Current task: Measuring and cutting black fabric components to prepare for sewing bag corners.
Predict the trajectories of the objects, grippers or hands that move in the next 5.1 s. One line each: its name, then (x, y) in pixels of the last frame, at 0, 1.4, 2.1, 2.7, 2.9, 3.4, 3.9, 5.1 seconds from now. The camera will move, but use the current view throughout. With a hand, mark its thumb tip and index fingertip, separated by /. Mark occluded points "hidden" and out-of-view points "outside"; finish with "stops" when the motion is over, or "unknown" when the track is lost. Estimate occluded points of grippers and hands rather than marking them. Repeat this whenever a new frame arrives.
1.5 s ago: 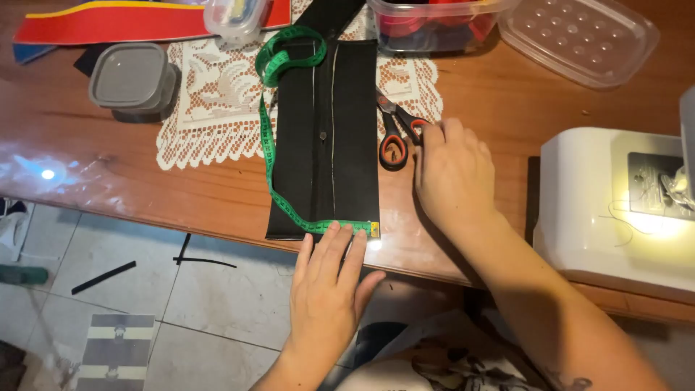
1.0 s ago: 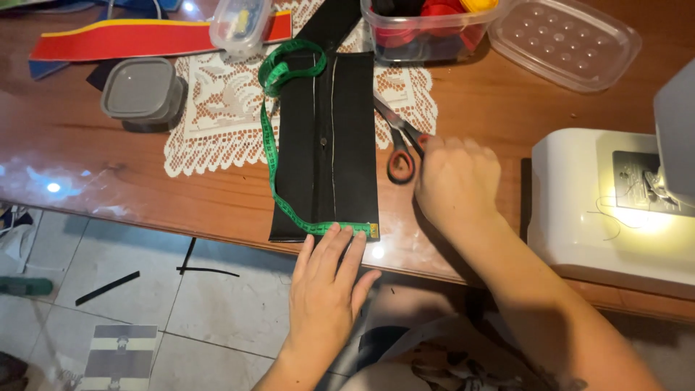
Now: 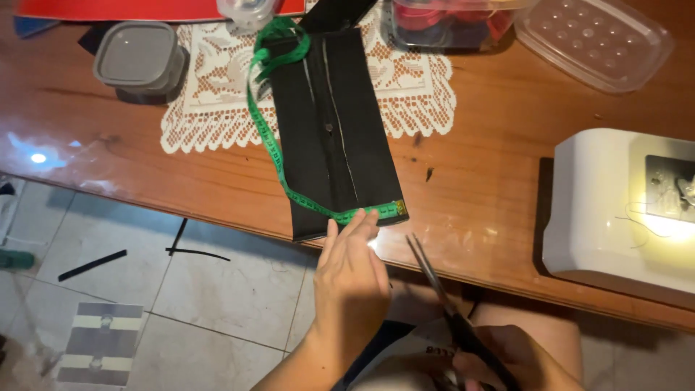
black and red scissors: (451, 313) (430, 291) (458, 296) (454, 303) (448, 291) stops
green measuring tape: (264, 128) (258, 123) (242, 118) stops
black fabric zipper pouch: (330, 130) (337, 133) (354, 141) (357, 155) (362, 157) (365, 158) (365, 159) (368, 163)
left hand: (357, 248)/(374, 227) (374, 254)/(386, 221) (404, 248)/(414, 236) (417, 232)/(425, 233) (421, 238)/(422, 231) (422, 238)/(429, 236) (423, 240)/(428, 233) (426, 246)/(425, 236)
right hand: (447, 358)/(445, 375) (418, 326)/(450, 369) (449, 331)/(449, 351) (449, 351)/(482, 364) (430, 333)/(459, 345) (431, 328)/(430, 326) (431, 328)/(446, 349) (434, 322)/(430, 333)

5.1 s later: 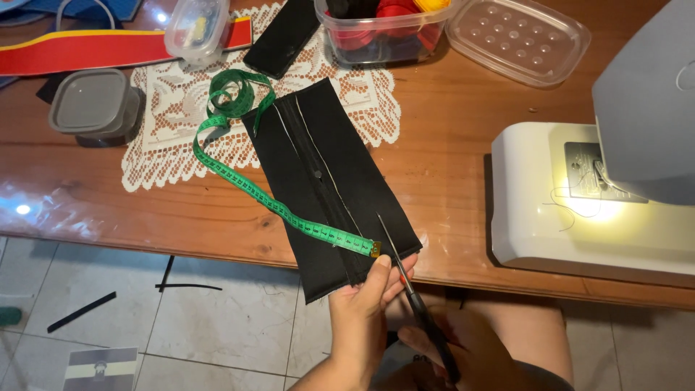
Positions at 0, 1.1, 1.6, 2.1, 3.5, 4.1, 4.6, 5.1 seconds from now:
black and red scissors: (412, 293) (409, 164) (407, 153) stops
green measuring tape: (204, 156) (204, 156) (204, 156) (192, 143) (224, 154) stops
black fabric zipper pouch: (320, 181) (291, 178) (291, 178) (291, 178) (291, 170) (291, 172) (292, 176) (291, 183)
left hand: (385, 256)/(385, 245) (382, 335)/(390, 337) (393, 360)/(396, 362) unknown
right hand: (405, 330)/(404, 341) (426, 192)/(449, 185) (319, 235)/(321, 221) (283, 239)/(294, 230) (318, 251)/(340, 239) (316, 251)/(333, 240) (311, 250)/(326, 243) (309, 259)/(321, 247)

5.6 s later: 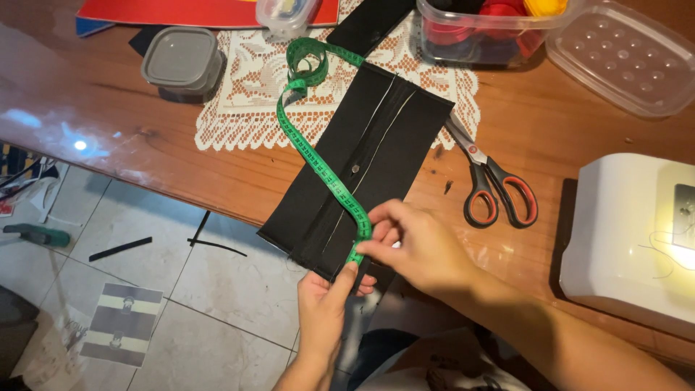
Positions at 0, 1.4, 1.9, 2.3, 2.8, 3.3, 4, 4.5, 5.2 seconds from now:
black and red scissors: (482, 162) (440, 323) (398, 306) (393, 307) (400, 309) (407, 311) (411, 312) (401, 318) (393, 315)
green measuring tape: (291, 130) (302, 147) (306, 149) (307, 149) (308, 143) (305, 146) (296, 101) stops
black fabric zipper pouch: (355, 172) (361, 182) (366, 186) (368, 188) (373, 185) (378, 187) stops
left hand: (354, 263)/(367, 268) (354, 275)/(367, 288) (358, 279)/(367, 296) (359, 279)/(365, 300) (353, 277)/(313, 275) (354, 239)/(338, 237) (332, 289)/(320, 285) (359, 294)/(363, 310) (353, 301)/(322, 287)
right hand: (366, 245)/(377, 229) (463, 374)/(473, 364) (413, 350)/(429, 349) (408, 353)/(396, 343) (411, 353)/(405, 348) (418, 353)/(442, 354) (424, 358)/(453, 361) (414, 361)/(440, 363) (405, 357)/(420, 360)

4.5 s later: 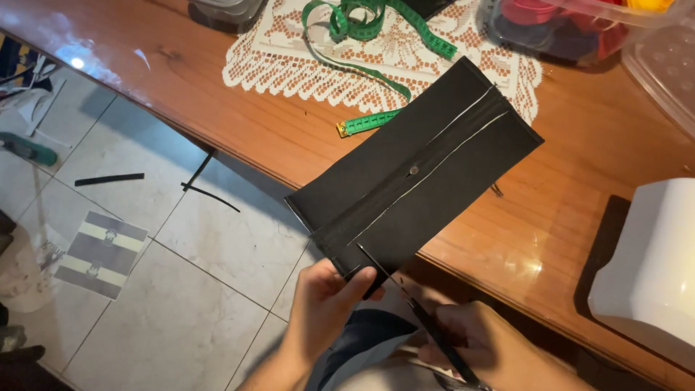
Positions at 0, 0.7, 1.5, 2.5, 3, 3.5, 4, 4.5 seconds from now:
black and red scissors: (413, 304) (408, 300) (408, 298) (411, 300) (411, 300) (411, 299) (455, 339) (420, 300)
black fabric zipper pouch: (410, 174) (412, 170) (424, 178) (430, 183) (430, 183) (430, 184) (412, 191) (416, 228)
left hand: (371, 272)/(371, 289) (363, 277)/(334, 257) (385, 280)/(355, 223) (392, 287)/(357, 220) (392, 287)/(357, 221) (391, 286)/(355, 218) (348, 283)/(346, 233) (325, 302)/(333, 244)
right hand: (417, 349)/(439, 355) (408, 344)/(422, 349) (414, 346)/(435, 354) (419, 348)/(429, 352) (420, 347)/(433, 353) (419, 346)/(443, 354) (505, 359)/(487, 346) (459, 349)/(487, 355)

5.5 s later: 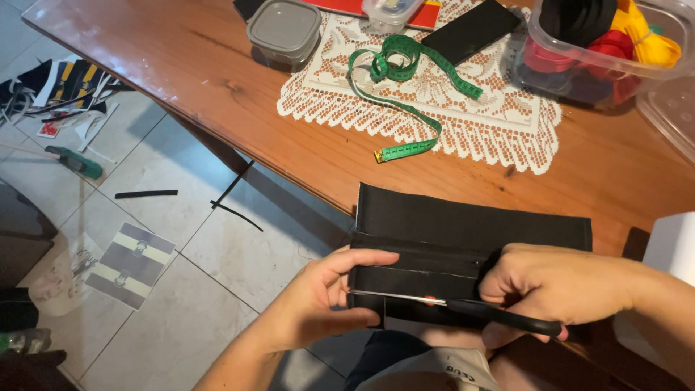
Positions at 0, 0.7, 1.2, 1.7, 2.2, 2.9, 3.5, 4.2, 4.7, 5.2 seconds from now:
black and red scissors: (447, 303) (451, 303) (491, 225) (461, 264) (459, 238) (425, 201) (400, 231) (394, 229) stops
black fabric zipper pouch: (467, 255) (477, 253) (485, 209) (485, 209) (485, 208) (501, 204) (507, 205) (504, 203) stops
small black fabric corner piece: hidden (378, 311) (390, 313) (428, 310) (421, 307) (404, 259) (417, 274) (425, 278) stops
left hand: (382, 320)/(395, 261) (391, 323)/(403, 255) (405, 320)/(401, 266) (445, 323)/(418, 255) (410, 287)/(406, 290) (419, 275)/(406, 267) (403, 261)/(420, 269) (416, 267)/(419, 280) (412, 259)/(405, 275) (420, 269)/(431, 276)
right hand: (480, 345)/(529, 334) (491, 343)/(531, 330) (522, 260)/(534, 238) (436, 315)/(452, 297) (430, 296)/(454, 286) (425, 248)/(438, 238) (430, 265)/(448, 255) (426, 261)/(450, 251) (421, 260)/(453, 248) (430, 255)/(448, 246)

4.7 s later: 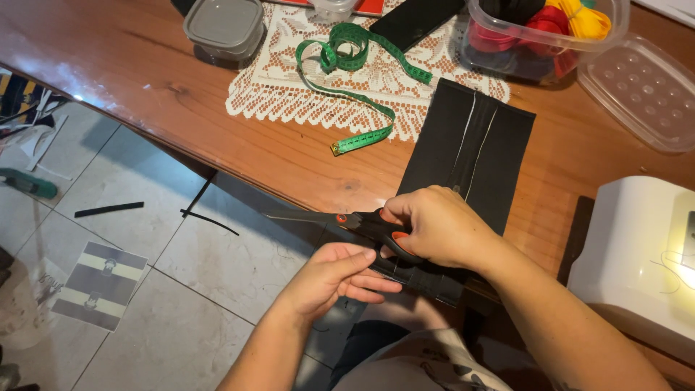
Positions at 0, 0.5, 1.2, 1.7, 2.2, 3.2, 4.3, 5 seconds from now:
black and red scissors: (354, 222) (353, 222) (457, 310) (439, 299) outside (504, 372) (490, 355) (467, 348)
black fabric zipper pouch: (457, 185) (458, 185) (478, 198) (475, 201) (485, 208) (488, 217) (456, 211) (448, 210)
small black fabric corner piece: (388, 266) (392, 267) (434, 282) (435, 286) (472, 308) (483, 321) (457, 319) (451, 318)
left hand: (376, 251)/(371, 267) (384, 259)/(397, 265) (439, 292)/(451, 299) (446, 294)/(449, 288) (471, 306)/(474, 322) (483, 320)/(482, 350) (454, 317)/(430, 337) (452, 321)/(438, 274)
right hand: (385, 250)/(413, 235) (394, 245)/(409, 234) (490, 326)/(465, 302) (480, 319)/(473, 298) outside outside/(484, 371) (472, 388)/(461, 359) (452, 389)/(473, 388)

